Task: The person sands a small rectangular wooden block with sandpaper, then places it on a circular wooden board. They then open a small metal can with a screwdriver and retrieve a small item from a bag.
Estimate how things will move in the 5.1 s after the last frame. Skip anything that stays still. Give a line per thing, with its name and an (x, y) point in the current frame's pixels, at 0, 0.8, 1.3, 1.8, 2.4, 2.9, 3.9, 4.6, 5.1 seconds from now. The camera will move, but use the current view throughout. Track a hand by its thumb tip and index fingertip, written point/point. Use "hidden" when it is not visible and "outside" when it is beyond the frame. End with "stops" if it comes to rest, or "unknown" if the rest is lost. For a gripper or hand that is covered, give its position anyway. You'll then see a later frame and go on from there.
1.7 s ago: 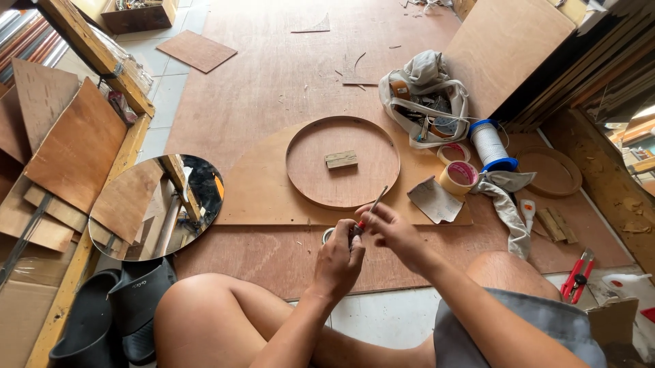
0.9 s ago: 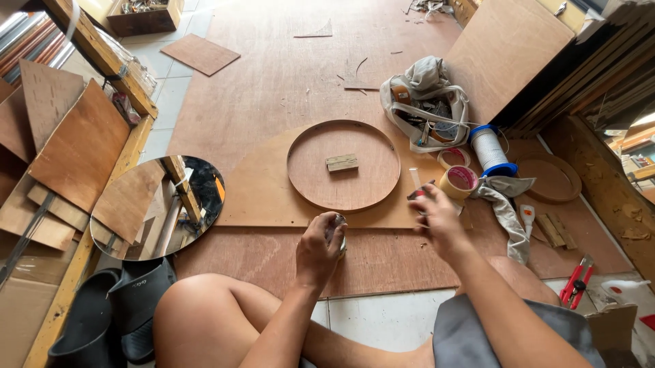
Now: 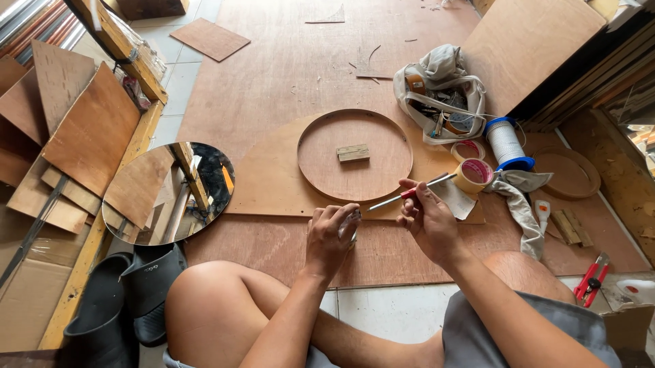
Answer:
red-handled screwdriver: (411, 191) (409, 194) (382, 213) (376, 216) (371, 222) (407, 204) (407, 205) (407, 206) (379, 227)
small metal can: (352, 237) (352, 237) (352, 237) (352, 237) (352, 237) (352, 237) (356, 233) (341, 222) (329, 218)
round metal can lid: (344, 230) (344, 230) (344, 230) (344, 230) (344, 230) (344, 230) (357, 224) (342, 217) (329, 215)
left hand: (357, 223)/(358, 206) (358, 224)/(358, 208) (368, 229)/(368, 215) (368, 229)/(365, 219) (367, 232)/(364, 223) (348, 215)/(347, 223) (368, 241)/(368, 220) (357, 232)/(346, 204) (342, 229)/(333, 205)
right hand: (422, 183)/(403, 181) (419, 183)/(400, 188) (382, 205)/(370, 208) (380, 209)/(376, 209) (370, 218)/(369, 219) (409, 190)/(410, 193) (372, 226)/(367, 223) (403, 224)/(409, 205) (383, 228)/(375, 226)

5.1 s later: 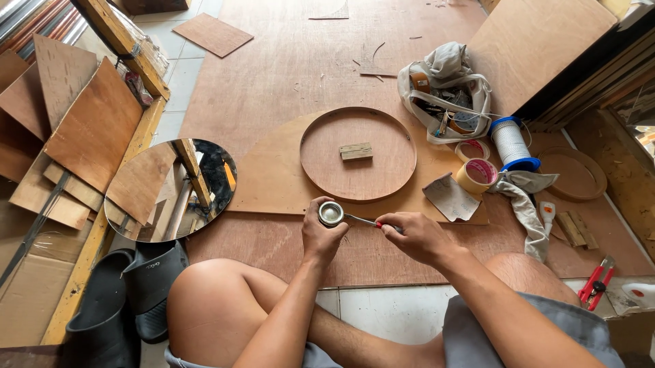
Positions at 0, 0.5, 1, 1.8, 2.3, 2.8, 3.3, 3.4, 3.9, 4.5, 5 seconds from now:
red-handled screwdriver: (381, 226) (379, 235) (407, 208) (405, 200) stops
small metal can: (331, 216) (335, 218) (340, 219) (357, 236) (364, 233) (364, 234) (370, 230) (372, 231) (363, 235) stops
round metal can lid: (331, 213) (335, 214) (340, 214) (356, 232) (374, 213) (379, 214) (388, 206) (390, 206) (400, 196) (379, 209) (374, 230)
left hand: (344, 227)/(334, 203) (350, 232)/(345, 206) (358, 231)/(340, 210) (370, 255)/(367, 234) (380, 250)/(374, 227) (382, 259)/(381, 223) (390, 251)/(387, 220) (390, 253)/(388, 221) (376, 253)/(368, 224) (352, 216)/(355, 201) (364, 214)/(369, 225)
right hand: (385, 226)/(376, 224) (375, 226)/(374, 248) (400, 214)/(400, 213) (359, 238)/(355, 224) (383, 199)/(378, 219) (389, 204)/(380, 217) (403, 194)/(392, 205) (405, 196)/(392, 207) (413, 183)/(405, 196) (388, 191)/(382, 205) (370, 204)/(372, 220)

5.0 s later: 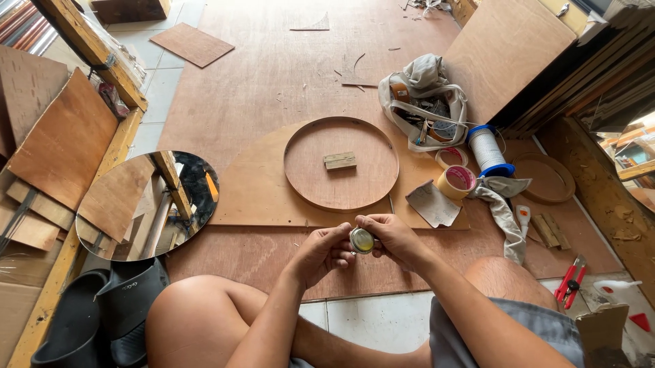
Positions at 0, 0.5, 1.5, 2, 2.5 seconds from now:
round metal can lid: (361, 240) (350, 221) (478, 201) (490, 209) (481, 216)
thin wooden strip: (533, 236) (533, 236) hidden hidden (515, 215)
left hand: (350, 225)/(356, 236) (339, 222)/(343, 224) (467, 202)/(467, 207) (479, 208)/(478, 217) (470, 215)/(467, 219)
right hand: (356, 214)/(359, 230) (383, 205)/(375, 212) (529, 234)/(529, 236) (517, 225)/(525, 244) (526, 238)/(520, 246)

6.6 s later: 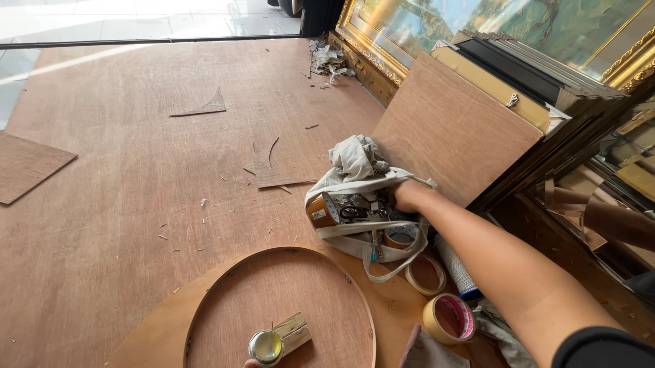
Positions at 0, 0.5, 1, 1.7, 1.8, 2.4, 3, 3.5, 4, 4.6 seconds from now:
round metal can lid: hidden hidden (265, 340) (276, 326) (281, 339) outside outside outside outside outside
small flat gray scraper piece: hidden hidden hidden (357, 257) (368, 290) outside outside outside outside outside
right hand: (396, 206)/(395, 205) (367, 203)/(372, 198) (356, 198)/(372, 191) (363, 262)/(366, 260) (373, 287)/(372, 291) outside outside outside outside outside

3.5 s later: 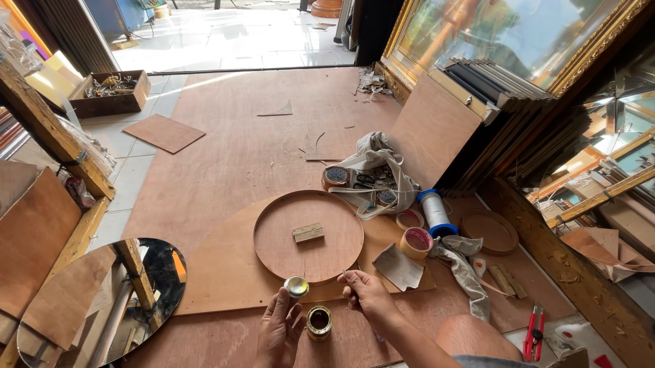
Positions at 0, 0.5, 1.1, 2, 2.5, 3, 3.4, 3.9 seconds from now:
round metal can lid: (296, 287) (295, 284) (295, 284) (301, 285) (307, 287) (312, 292) stops
small flat gray scraper piece: (342, 277) (345, 268) (338, 278) (338, 281) (345, 276) (333, 277) (324, 288) (323, 295)
left hand: (283, 292)/(286, 293) (283, 290)/(286, 289) (282, 292)/(286, 290) (288, 292)/(292, 290) (293, 294)/(297, 293) (299, 291)/(306, 290) (304, 288)/(309, 295) (304, 290)/(309, 295)
right hand: (349, 272)/(340, 282) (346, 269)/(337, 270) (340, 274)/(340, 281) (341, 278)/(342, 287) (343, 271)/(350, 283) (334, 282)/(334, 267) (329, 285)/(328, 282) (323, 291)/(324, 291)

